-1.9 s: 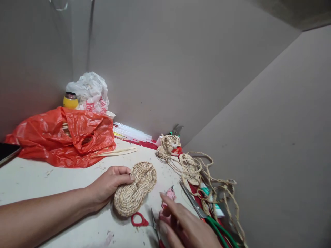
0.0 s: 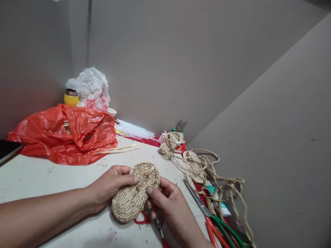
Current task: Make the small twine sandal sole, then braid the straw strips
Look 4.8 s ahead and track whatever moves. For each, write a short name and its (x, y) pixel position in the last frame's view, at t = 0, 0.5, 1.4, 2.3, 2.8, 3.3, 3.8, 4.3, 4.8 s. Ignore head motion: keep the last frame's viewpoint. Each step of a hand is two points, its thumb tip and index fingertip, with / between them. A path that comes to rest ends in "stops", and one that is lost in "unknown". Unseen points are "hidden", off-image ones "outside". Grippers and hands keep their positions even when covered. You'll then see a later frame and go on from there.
coiled twine sandal sole: (136, 192) (136, 199) (144, 193) (143, 193) (137, 195) (127, 177) (126, 179) stops
left hand: (141, 181)/(142, 183) (147, 192)/(156, 194) (143, 182)/(141, 176) (139, 197)/(143, 185) (140, 185)/(138, 169) (128, 168)/(125, 157) (130, 171)/(126, 161) (130, 172)/(128, 168) (131, 171)/(130, 168)
right hand: (147, 185)/(144, 184) (145, 189)/(141, 190) (151, 186)/(150, 187) (148, 189)/(146, 188) (144, 191)/(141, 182) (200, 171)/(198, 165) (222, 168)/(225, 184) (202, 190)/(204, 191) (198, 173)/(194, 175)

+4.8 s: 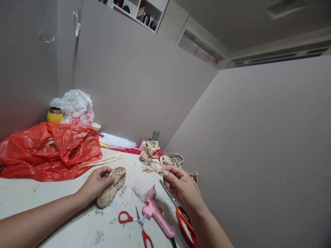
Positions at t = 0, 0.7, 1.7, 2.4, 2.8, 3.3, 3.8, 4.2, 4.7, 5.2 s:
short braided twine piece: (152, 170) (120, 174) (125, 177) (151, 164) (152, 167) (150, 178) (163, 186) (160, 185) (138, 201) (138, 203)
left hand: (116, 178)/(115, 176) (115, 181)/(118, 178) (120, 176)/(117, 180) (117, 173)/(113, 178) (117, 178)/(115, 177) (112, 173)/(113, 170) (112, 172)/(112, 170) (111, 170)/(110, 170) (132, 195)/(132, 211) (132, 191)/(128, 205)
right hand: (162, 170)/(161, 173) (125, 167)/(127, 170) (130, 180)/(129, 183) (154, 164)/(155, 165) (154, 170)/(156, 171) (149, 174)/(151, 174) (164, 178)/(165, 180) (162, 184)/(163, 184) (154, 215)/(146, 212) (157, 212)/(154, 205)

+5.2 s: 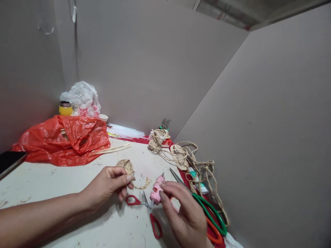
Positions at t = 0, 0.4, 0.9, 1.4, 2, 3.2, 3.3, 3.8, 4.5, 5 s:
coiled twine sandal sole: (124, 169) (124, 169) (124, 169) (124, 169) (124, 169) (118, 175) (121, 175) (126, 171) (127, 174) (130, 175)
short braided twine piece: (142, 187) (141, 195) (135, 195) (129, 204) (140, 195) (129, 188) (128, 189) (136, 180) (120, 190) (128, 196)
left hand: (135, 176)/(132, 188) (138, 182)/(132, 192) (135, 177)/(134, 187) (141, 196)/(138, 191) (137, 192)/(133, 195) (114, 177)/(112, 172) (117, 177)/(115, 171) (125, 171)/(122, 164) (127, 178)/(123, 173) (124, 177)/(125, 170)
right hand: (162, 196)/(158, 190) (147, 196)/(146, 181) (139, 202)/(140, 211) (141, 206)/(143, 177) (152, 205)/(144, 199) (136, 197)/(132, 198) (136, 195)/(131, 194) (147, 188)/(142, 186) (127, 194)/(123, 197) (135, 197)/(129, 199)

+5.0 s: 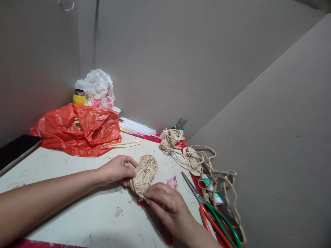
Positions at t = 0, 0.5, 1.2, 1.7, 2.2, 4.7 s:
coiled twine sandal sole: (144, 175) (146, 181) (142, 184) (140, 177) stops
short braided twine piece: (141, 196) (137, 200) (161, 180) (183, 169) hidden (181, 167)
left hand: (137, 176)/(137, 168) (137, 183)/(140, 174) (141, 178)/(138, 173) (136, 176)/(133, 168) (128, 159)/(128, 158) unknown
right hand: (149, 199)/(142, 200) (151, 204)/(140, 203) (170, 192)/(168, 195) (194, 180)/(196, 182) unknown

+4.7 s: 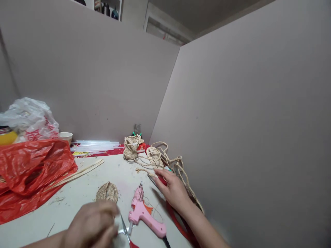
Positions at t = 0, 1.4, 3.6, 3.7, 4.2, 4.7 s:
coiled twine sandal sole: (107, 195) (107, 195) (107, 218) stops
bunch of pale straw strips: (79, 173) (94, 169) (103, 185) (104, 185) stops
right hand: (155, 177)/(153, 170) (127, 200)/(126, 188) (113, 207)/(109, 206) (113, 209)/(108, 209) (112, 214)/(109, 219) (113, 216)/(106, 219)

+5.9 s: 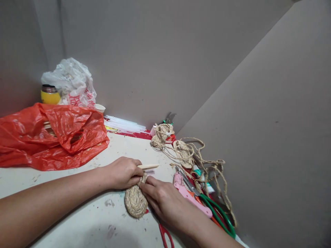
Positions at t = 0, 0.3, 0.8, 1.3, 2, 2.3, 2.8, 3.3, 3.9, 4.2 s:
bunch of pale straw strips: (145, 167) (144, 165) (144, 162) (136, 163) (141, 160) (142, 159) (142, 159) (143, 160) (142, 159) (140, 160)
left hand: (141, 180)/(142, 181) (140, 179)/(140, 182) (137, 177)/(142, 178) (132, 172)/(143, 161) (138, 169)/(140, 169) (138, 169)/(140, 170) (139, 175)/(136, 174) (141, 173)/(136, 175) (140, 172)/(138, 174) (136, 171)/(141, 169)
right hand: (146, 192)/(143, 198) (147, 194)/(143, 197) (147, 196)/(145, 198) (148, 194)/(140, 193) (149, 194)/(139, 190) (149, 194)/(139, 190) (149, 195)/(141, 192) (150, 195)/(144, 195) stops

